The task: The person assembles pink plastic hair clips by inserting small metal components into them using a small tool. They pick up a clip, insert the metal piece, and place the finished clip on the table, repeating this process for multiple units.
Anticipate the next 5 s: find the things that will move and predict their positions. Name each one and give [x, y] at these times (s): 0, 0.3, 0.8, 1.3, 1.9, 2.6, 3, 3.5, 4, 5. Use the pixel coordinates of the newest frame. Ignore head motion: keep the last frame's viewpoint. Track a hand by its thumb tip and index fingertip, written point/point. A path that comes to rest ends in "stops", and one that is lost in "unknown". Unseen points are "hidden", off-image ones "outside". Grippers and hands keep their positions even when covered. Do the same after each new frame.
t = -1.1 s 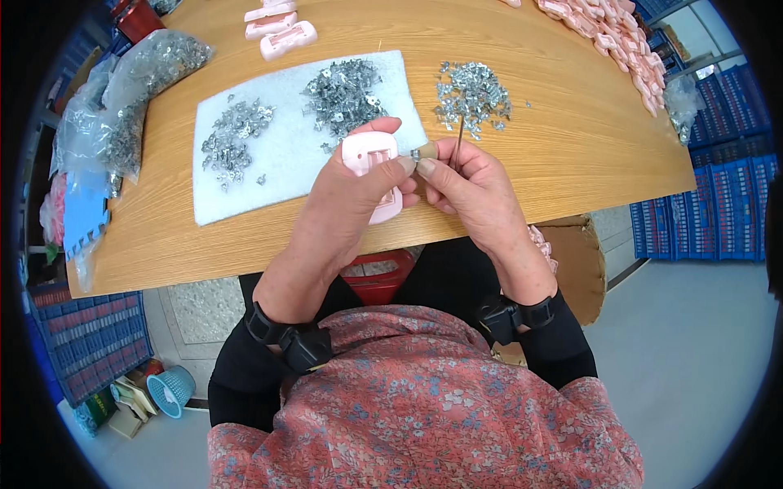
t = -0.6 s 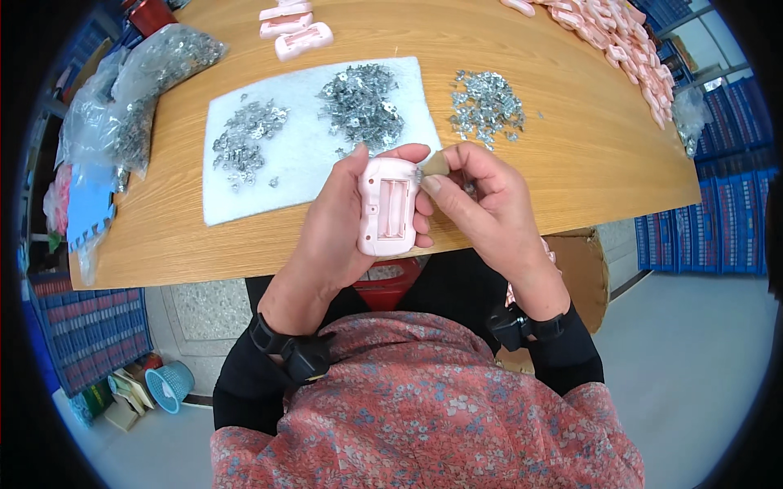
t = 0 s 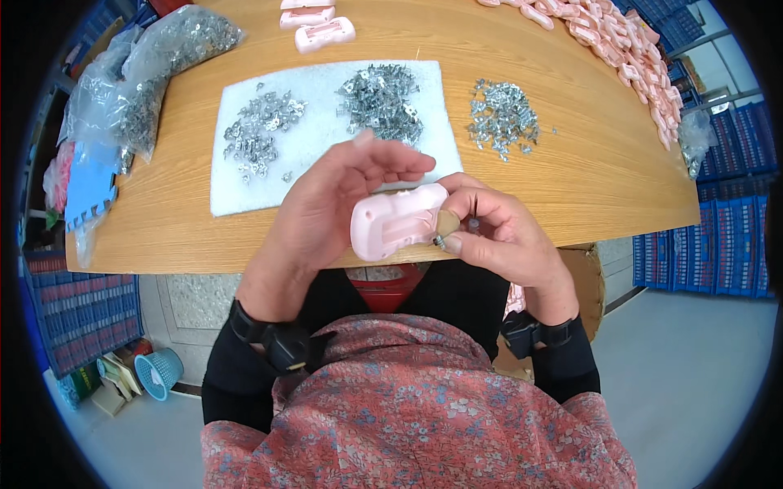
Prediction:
pink plastic casing: [399, 221] [404, 222] [398, 212] [404, 211] [424, 233] [382, 201] [419, 204] [440, 183] [421, 189] [421, 189]
small screwdriver: [473, 219] [486, 217] [467, 196] [467, 193] [466, 190] [462, 216] [475, 211] [499, 169] [503, 184] [503, 184]
small metal contact piece: [439, 241] [441, 228] [423, 191] [412, 188] hidden hidden hidden hidden hidden hidden
left hand: [356, 127]/[417, 133] [412, 199]/[430, 177] [385, 169]/[425, 169] [386, 169]/[425, 169] [411, 202]/[424, 181] [377, 160]/[418, 168] [406, 179]/[416, 158] [444, 161]/[441, 134] [481, 60]/[465, 48] unknown
right hand: [446, 240]/[443, 228] [454, 231]/[451, 214] [433, 200]/[442, 191] [434, 203]/[437, 184] [435, 194]/[438, 195] [430, 210]/[427, 194] [457, 222]/[461, 201] [504, 169]/[511, 158] [449, 219]/[453, 208] [244, 287]/[237, 263]

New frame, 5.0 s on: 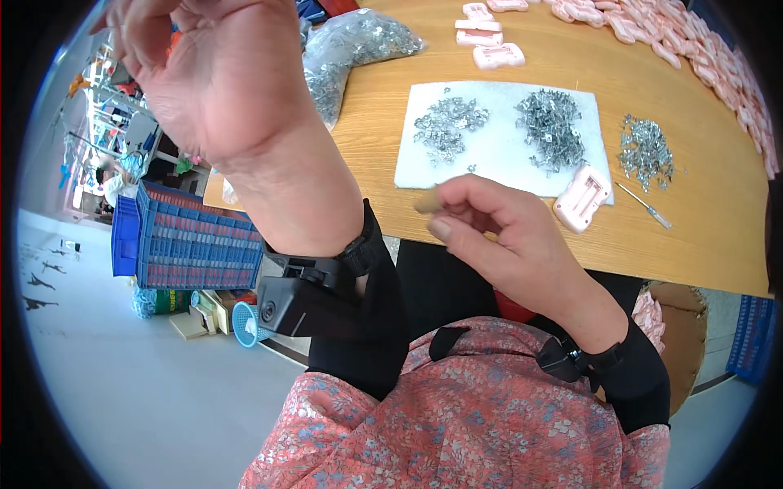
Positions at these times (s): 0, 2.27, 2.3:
right hand: [440, 229]/[434, 212] [446, 250]/[464, 239] [447, 249]/[465, 237]

